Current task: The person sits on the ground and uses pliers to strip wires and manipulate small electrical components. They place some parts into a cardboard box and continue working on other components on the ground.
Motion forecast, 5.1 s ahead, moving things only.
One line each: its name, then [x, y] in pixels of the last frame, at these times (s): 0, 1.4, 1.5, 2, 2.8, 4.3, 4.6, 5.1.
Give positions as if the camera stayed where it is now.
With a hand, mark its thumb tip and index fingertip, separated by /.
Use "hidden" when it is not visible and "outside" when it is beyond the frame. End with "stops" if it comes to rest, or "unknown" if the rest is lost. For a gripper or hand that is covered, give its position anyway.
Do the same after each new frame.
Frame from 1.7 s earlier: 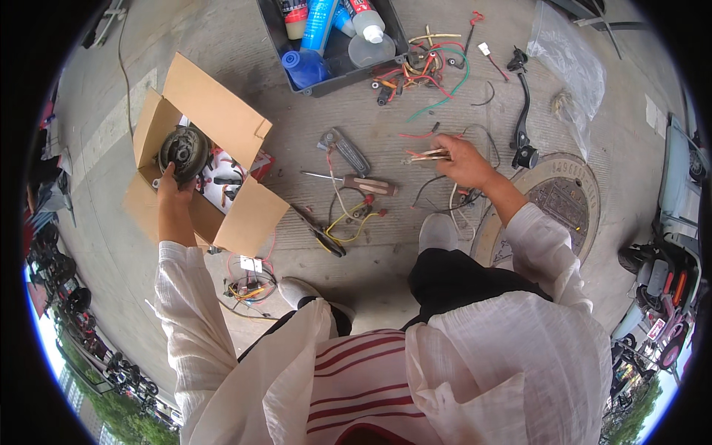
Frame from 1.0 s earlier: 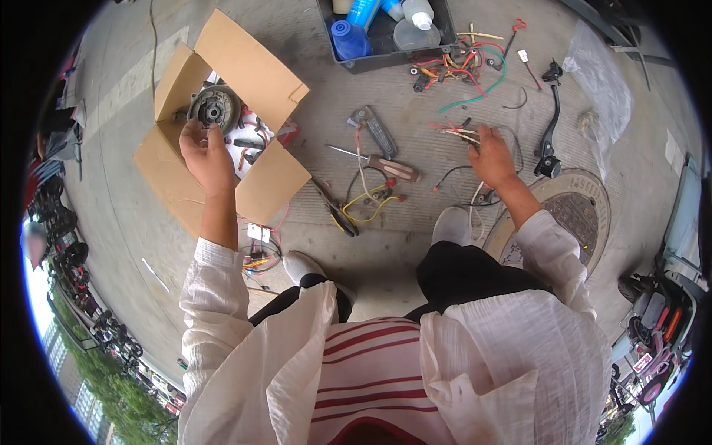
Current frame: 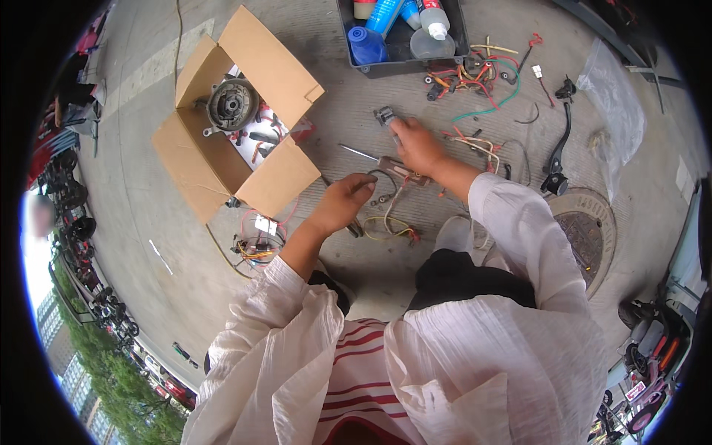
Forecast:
grey metal foot peg: [395, 128] [379, 196] [379, 196] [381, 196] [290, 177] [323, 182] [325, 180] [320, 174]
yellow and black needle-nose pliers: [347, 219] [347, 219] [347, 219] [347, 219] [337, 208] [370, 193] [366, 193] [377, 179]
small square metal plate: hidden [392, 169] [392, 169] [391, 168] [285, 145] [337, 150] [341, 151] [336, 145]
left hand: [371, 188]/[372, 180] [382, 172]/[394, 166] [382, 173]/[394, 166] [392, 175]/[394, 168] [262, 149]/[286, 144] [319, 139]/[335, 153] [321, 140]/[339, 154] [315, 138]/[333, 147]
right hand: [396, 145]/[393, 132] [403, 180]/[403, 163] [404, 181]/[402, 163] [403, 177]/[404, 165] [362, 221]/[352, 207] [406, 208]/[392, 210] [407, 205]/[385, 207] [406, 195]/[398, 206]

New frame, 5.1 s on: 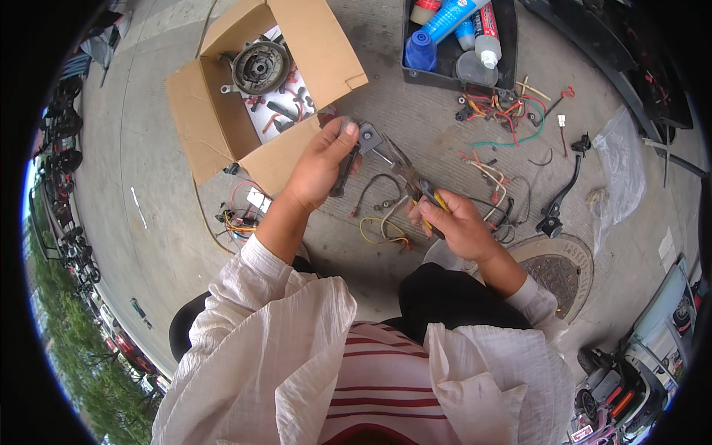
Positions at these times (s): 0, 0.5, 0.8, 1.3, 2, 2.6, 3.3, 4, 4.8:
grey metal foot peg: [347, 162] [351, 172] [352, 173] [349, 173] [347, 170] [352, 165] [345, 177] [350, 182] [344, 156]
yellow and black needle-nose pliers: [419, 186] [415, 190] [406, 201] [405, 200] [402, 209] [404, 212] [415, 201] [425, 190] [427, 186]
small square metal plate: [369, 138] [368, 141] [374, 146] [374, 147] hidden hidden [372, 160] [379, 168] hidden
left hand: [352, 125]/[365, 139] [348, 125]/[368, 144] [358, 129]/[371, 149] [361, 137]/[375, 151] [366, 152]/[381, 154] [369, 155]/[368, 168] [361, 137]/[364, 160] [366, 143]/[370, 163] [359, 155]/[367, 148]
right hand: [424, 206]/[412, 214] [420, 211]/[408, 216] [421, 218]/[398, 222] [431, 215]/[399, 222] [426, 221]/[414, 241] [418, 225]/[417, 244] [417, 225]/[413, 221] [424, 215]/[434, 205] [437, 214]/[448, 197]

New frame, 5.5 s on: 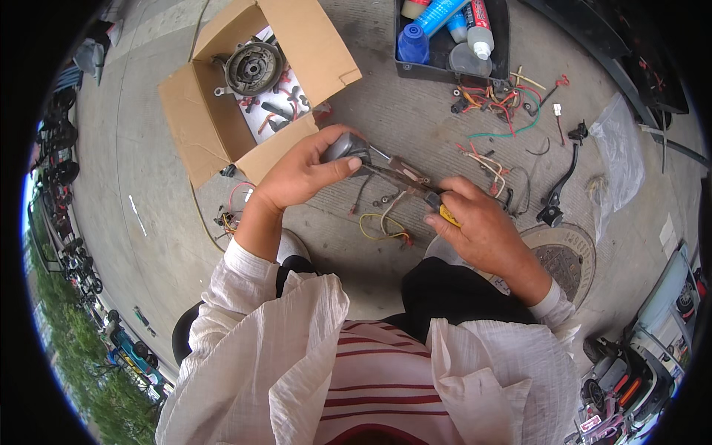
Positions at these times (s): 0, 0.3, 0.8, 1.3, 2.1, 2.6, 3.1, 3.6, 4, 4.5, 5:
grey metal foot peg: [342, 151] [345, 152] [348, 194] [363, 193] [357, 174] [361, 163] [362, 158] [362, 166] [360, 155] [365, 147] [365, 157]
yellow and black needle-nose pliers: [425, 195] [426, 190] [429, 186] [433, 180] [425, 171] [439, 155] [442, 133] [439, 134] [422, 161] [418, 156] [448, 158]
small square metal plate: hidden hidden [373, 186] [378, 159] [366, 140] [378, 159] [380, 157] [376, 140] [377, 138] [388, 125] [411, 132]
left hand: [360, 164]/[364, 144] [360, 160]/[366, 148] [372, 158]/[381, 175] [366, 139]/[376, 163] [347, 130]/[364, 145] [384, 173]/[360, 150] [383, 166]/[362, 155] [373, 160]/[373, 158] [377, 158]/[370, 166] [383, 156]/[378, 157] [368, 137]/[376, 146]
right hand: [432, 222]/[447, 211] [423, 216]/[445, 202] [434, 212]/[455, 193] [430, 205]/[454, 194] [427, 187]/[422, 197] [444, 180]/[445, 169] [420, 167]/[427, 145] [442, 160]/[453, 124] [421, 191]/[434, 159] [435, 182]/[446, 142] [452, 176]/[465, 155]

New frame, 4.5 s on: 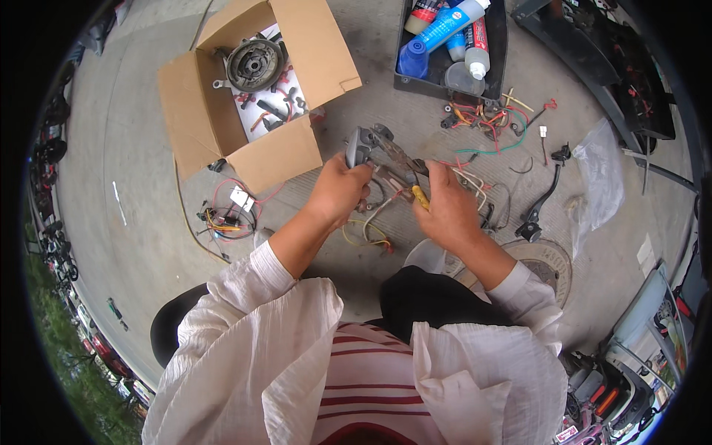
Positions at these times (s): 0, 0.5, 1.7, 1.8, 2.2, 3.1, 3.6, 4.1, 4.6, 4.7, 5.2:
grey metal foot peg: [357, 154] [356, 163] [377, 181] [377, 182] [393, 173] [352, 94] stops
yellow and black needle-nose pliers: [407, 166] [433, 171] [446, 178] stops
small square metal plate: [379, 135] [401, 143] [401, 143] [401, 143] [399, 144] [396, 147] hidden hidden hidden hidden hidden
left hand: [372, 164]/[367, 165] [361, 145]/[367, 154] [365, 162]/[388, 185] [364, 163]/[388, 188] [377, 183]/[393, 151] [347, 124]/[339, 118] [320, 145]/[308, 130] [319, 180]/[302, 166] [332, 185]/[326, 180] [332, 186]/[325, 183] [332, 182]/[336, 176]
right hand: [420, 192]/[434, 155] [435, 188]/[449, 169] [400, 185]/[403, 150] [398, 186]/[403, 151] [404, 184]/[405, 157] [400, 160]/[399, 141] [373, 108]/[377, 95] [403, 127]/[404, 116] [380, 125]/[381, 118] [382, 124]/[381, 120] [389, 129]/[385, 123]

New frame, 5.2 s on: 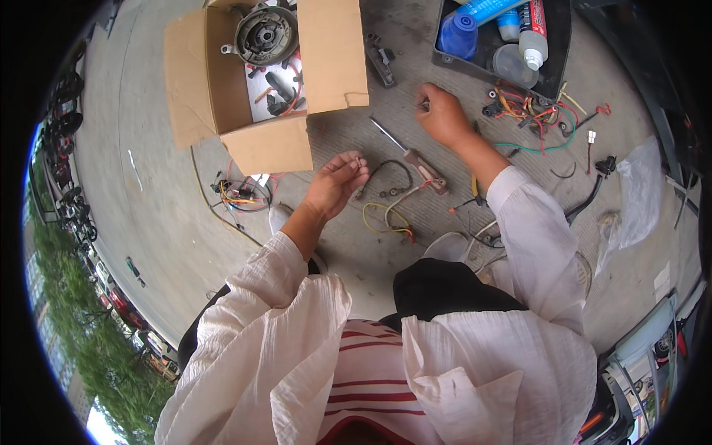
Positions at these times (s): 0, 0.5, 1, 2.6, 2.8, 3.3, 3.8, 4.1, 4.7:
small clear plastic bag of hardware: [607, 235] [607, 235] [607, 235] [609, 241] [604, 240] [637, 222] [419, 184] [420, 193] [418, 212]
left hand: [354, 162]/[359, 155] [377, 160]/[375, 159] [368, 164]/[363, 157] [312, 87]/[302, 60] [298, 98]/[289, 66] [434, 157]/[440, 147] [420, 164]/[416, 165] [416, 184]/[414, 187] [400, 195]/[408, 174]
right hand: [424, 107]/[419, 100] [417, 164]/[408, 162] [434, 177]/[427, 173] [596, 254]/[591, 251] [592, 277]/[588, 273] [616, 250]/[616, 250] [437, 222]/[439, 213] [415, 205]/[425, 195] [453, 213]/[445, 200]

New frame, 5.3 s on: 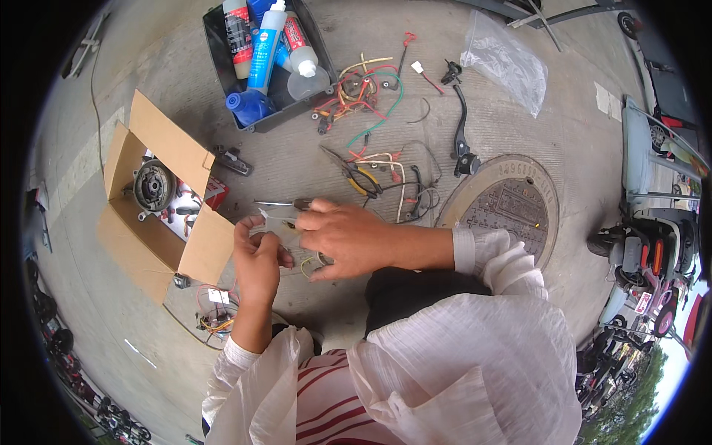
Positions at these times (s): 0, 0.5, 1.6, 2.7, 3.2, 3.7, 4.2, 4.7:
yellow and black needle-nose pliers: [353, 172] [353, 172] [353, 172] [353, 172] [353, 172] [349, 168] [324, 196] [302, 211]
small clear plastic bag of hardware: [285, 231] [442, 107] [500, 117] stops
short curved black wire: [425, 113] hidden [410, 122] [265, 249] [267, 261] [273, 243] [283, 237] [264, 205]
left hand: [272, 236]/[264, 219] [244, 217]/[246, 206] [262, 222]/[266, 216] [248, 215]/[265, 212] [253, 234]/[258, 223] [265, 225]/[273, 218] [265, 218]/[271, 218] [259, 212]/[272, 207]
right hand: [310, 267]/[302, 241] [493, 128]/[492, 116] [408, 104]/[406, 106] [329, 272]/[332, 277] [341, 222]/[337, 215] [363, 192]/[359, 170] [345, 187]/[337, 204] [327, 233]/[303, 233]

